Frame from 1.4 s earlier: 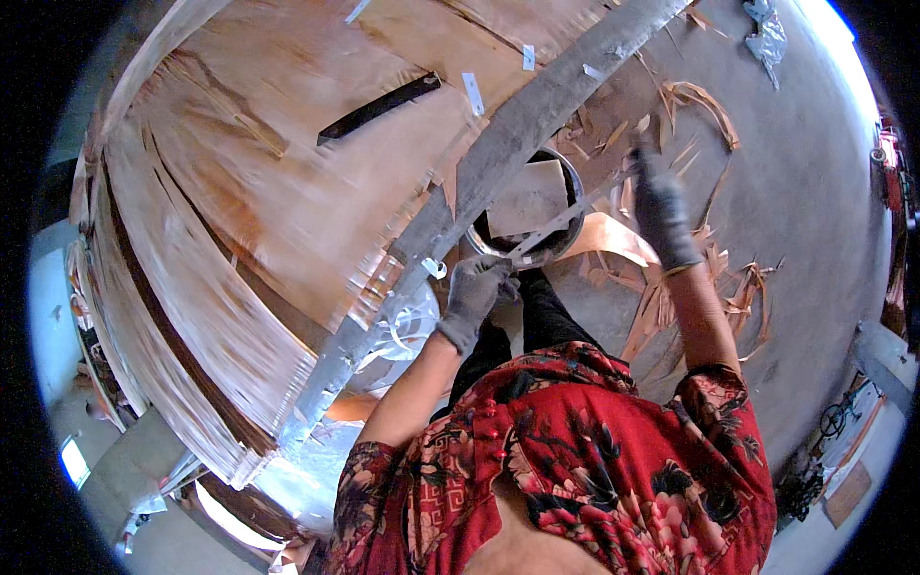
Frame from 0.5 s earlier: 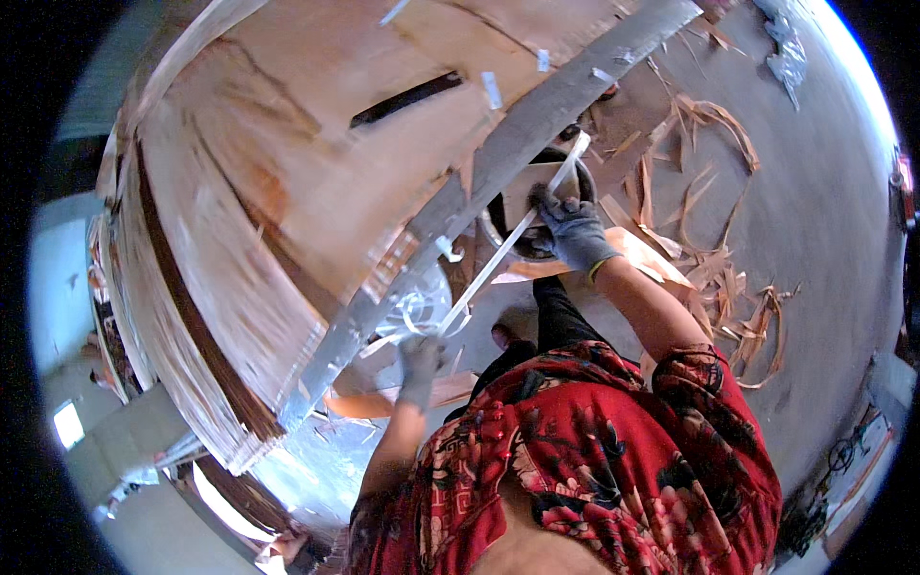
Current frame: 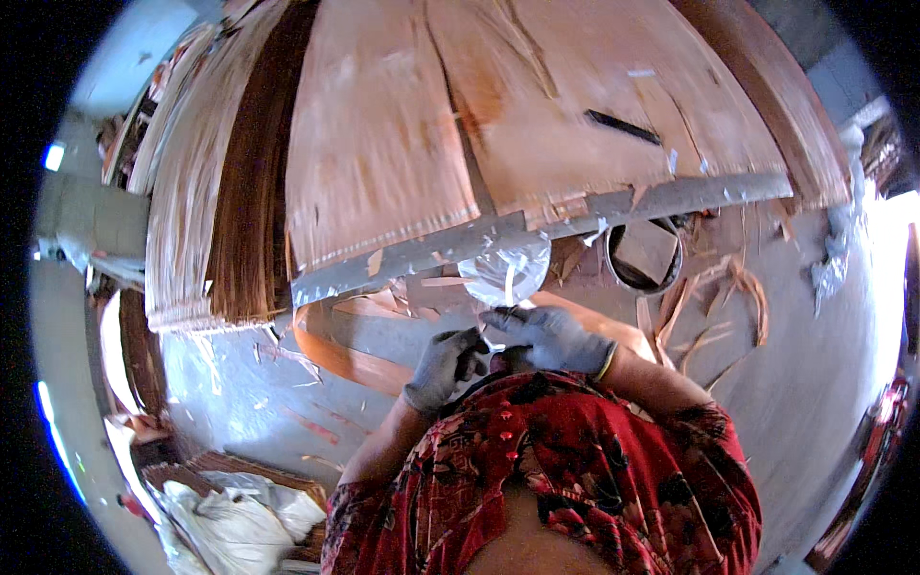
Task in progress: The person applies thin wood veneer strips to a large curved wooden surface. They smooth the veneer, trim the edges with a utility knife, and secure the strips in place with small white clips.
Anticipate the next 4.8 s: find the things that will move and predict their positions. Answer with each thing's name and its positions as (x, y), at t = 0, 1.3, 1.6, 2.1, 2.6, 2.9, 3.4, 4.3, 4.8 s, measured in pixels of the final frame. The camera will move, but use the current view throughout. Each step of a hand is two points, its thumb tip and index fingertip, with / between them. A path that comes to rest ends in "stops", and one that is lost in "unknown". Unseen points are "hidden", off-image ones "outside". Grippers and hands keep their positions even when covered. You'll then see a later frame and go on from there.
white perforated paper tape strip: (489, 338) (525, 187) (567, 175) (531, 172) (716, 124) (627, 129) (604, 147) (595, 153) (607, 151)
large pale veneer sheet: (371, 115) (371, 115) (371, 115) (381, 158) (380, 156) (379, 152) (386, 155) (386, 151) (375, 138)
left hand: (470, 338)/(482, 350) (522, 219)/(533, 225) (528, 227)/(536, 227) (482, 229)/(473, 186) (482, 234)/(476, 222) (483, 227)/(478, 218) (489, 238)/(488, 221) (488, 244)/(478, 213) (480, 223)/(472, 185)
right hand: (512, 355)/(490, 323) (572, 150)/(555, 153) (575, 169)/(555, 171) (585, 161)/(584, 161) (818, 106)/(817, 90) (645, 153)/(636, 152) (552, 192)/(551, 194) (498, 209)/(515, 207) (517, 207)/(526, 205)

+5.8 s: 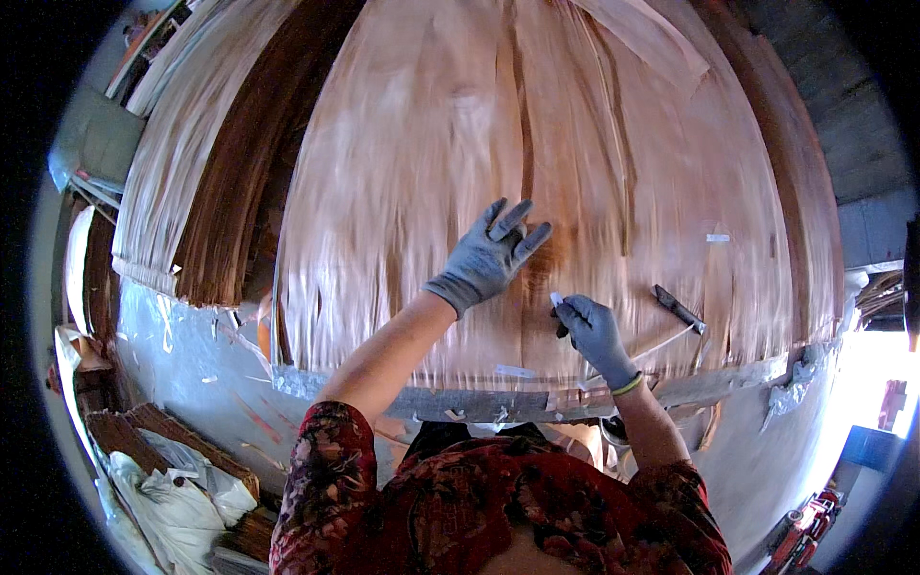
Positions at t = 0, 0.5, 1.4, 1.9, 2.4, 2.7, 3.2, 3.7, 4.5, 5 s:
white perforated paper tape strip: (650, 346) (575, 321) (626, 336) (620, 336) (597, 340) (623, 345) (659, 401) (599, 348) (567, 298) (547, 268)
large pale veneer sheet: (410, 165) (411, 152) (400, 163) (390, 159) (391, 159) (399, 166) stops
left hand: (519, 254)/(545, 227) (510, 226)/(547, 204) (496, 243)/(514, 218) (477, 248)/(490, 222) (507, 252)/(504, 202) (505, 251)/(514, 221) (503, 400)/(513, 350) (500, 402)/(513, 351) (525, 253)/(530, 212) (543, 261)/(541, 218)
right hand: (558, 307)/(558, 315) (558, 247)/(556, 255) (528, 307)/(526, 318) (501, 337)/(504, 332) (460, 355)/(459, 336) (644, 356)/(631, 347) (777, 388)/(769, 369) (544, 254)/(544, 265) (546, 221)/(554, 219) (554, 275)/(549, 285)

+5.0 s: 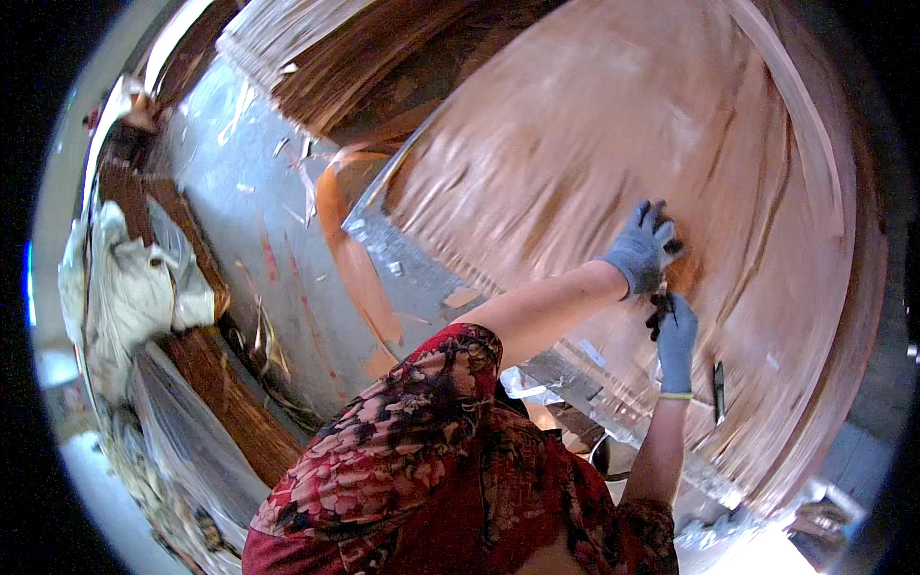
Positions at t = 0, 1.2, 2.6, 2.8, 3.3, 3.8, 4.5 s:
white perforated paper tape strip: (663, 287) (506, 247) (506, 248) (504, 249) (451, 177) (451, 178) (402, 192)
left hand: (662, 280)/(683, 246) (386, 190)/(344, 170) (386, 198)/(347, 163) (375, 191)/(344, 157) (374, 187)/(332, 171) (377, 191)/(341, 174) (390, 203)/(357, 182)
right hand: (665, 297)/(654, 302) (459, 180)/(458, 194) (458, 178)/(458, 195) (457, 178)/(457, 195) (457, 177)/(457, 195) (459, 180)/(457, 195) (407, 187)/(424, 198)

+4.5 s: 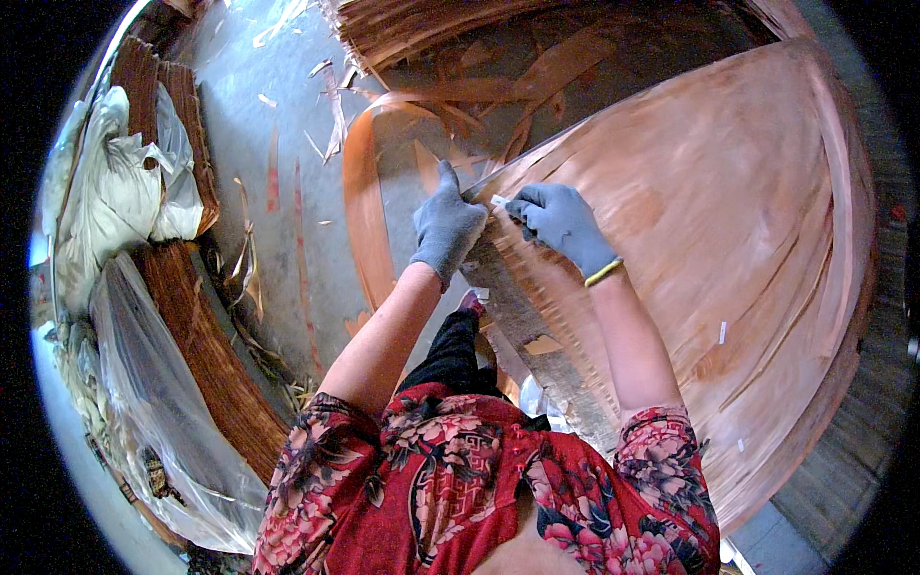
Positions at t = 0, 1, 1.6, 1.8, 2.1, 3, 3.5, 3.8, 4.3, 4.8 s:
white perforated paper tape strip: (500, 203) (519, 219) (532, 165) (557, 181) (572, 191) (624, 316) (643, 379) (693, 431) (670, 432) (670, 433)
left hand: (478, 206)/(440, 162) (500, 238)/(508, 198) (502, 223)/(507, 158) (533, 217)/(549, 159) (543, 212)/(566, 183) (550, 226)/(575, 210) (581, 286)/(638, 268) (622, 368)/(668, 358) (626, 375)/(677, 366) (627, 370)/(678, 361)
right hand: (512, 201)/(520, 216) (524, 223)/(542, 229) (537, 163)/(573, 174) (553, 174)/(585, 178) (575, 198)/(586, 208) (586, 235)/(583, 234) (641, 387)/(626, 390) (702, 426)/(697, 427) (662, 374)/(658, 376) (660, 378)/(656, 376)

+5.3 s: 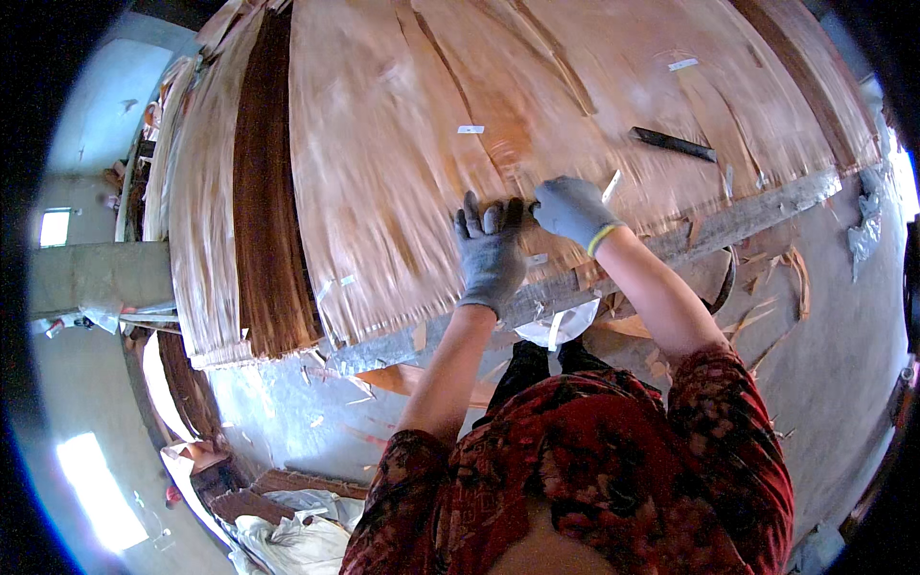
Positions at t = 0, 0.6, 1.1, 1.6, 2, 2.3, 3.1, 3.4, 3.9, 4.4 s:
white perforated paper tape strip: (611, 185) (563, 202) (436, 222) (453, 231) (388, 209) (408, 214) (414, 101) (413, 123) (393, 111) (399, 97)
left hand: (514, 239)/(519, 202) (512, 318)/(531, 292) (366, 416)/(360, 393) (279, 362)/(279, 349) (254, 331)/(256, 322) (243, 269)/(246, 258) (277, 115)/(283, 92) (357, 54)/(353, 11) (427, 66)/(449, 48) (424, 59)/(441, 40)
right hand: (540, 209)/(546, 206) (570, 224)/(575, 222) (441, 228)/(456, 233) (457, 231)/(470, 239) (387, 220)/(398, 233) (408, 234)/(411, 236) (405, 111)/(401, 121) (416, 116)/(409, 126) (406, 100)/(399, 107) (449, 53)/(435, 72)

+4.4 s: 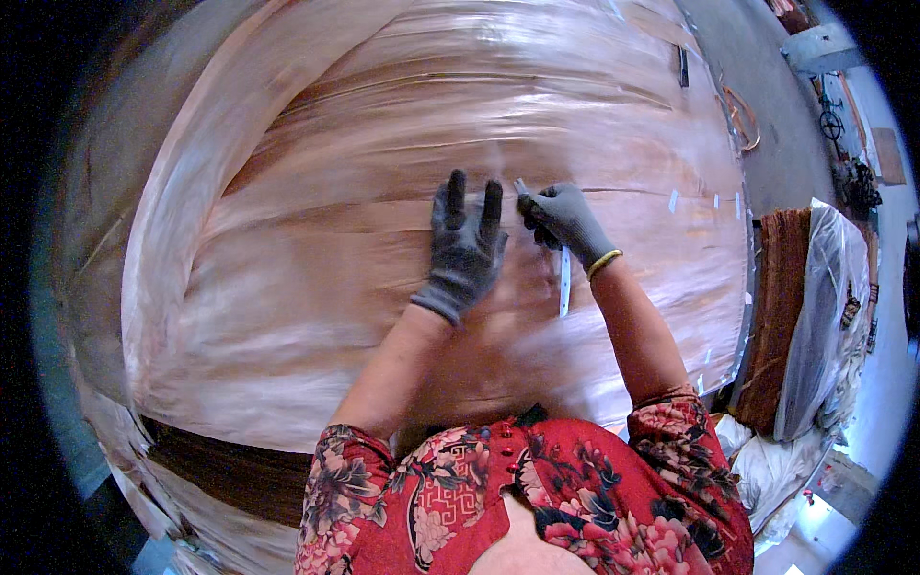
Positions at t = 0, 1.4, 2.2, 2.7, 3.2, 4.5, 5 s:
white perforated paper tape strip: (565, 276) (577, 295) (481, 210) (368, 196) (396, 201) (472, 247) (473, 261)
long curled veneer offcut: (201, 137) (201, 137) (201, 137) (201, 137) (201, 137) (201, 137) (168, 170)
left hand: (502, 229)/(507, 188) (534, 247)/(556, 226) (355, 229)/(323, 192) (366, 243)/(343, 207) (376, 220)/(381, 194) (296, 227)/(274, 193) (162, 224)/(153, 205)
right hand: (518, 191)/(529, 221) (554, 227)/(559, 247) (486, 215)/(489, 224) (368, 200)/(400, 192) (405, 213)/(424, 213) (471, 260)/(484, 261) (479, 268)/(493, 274)

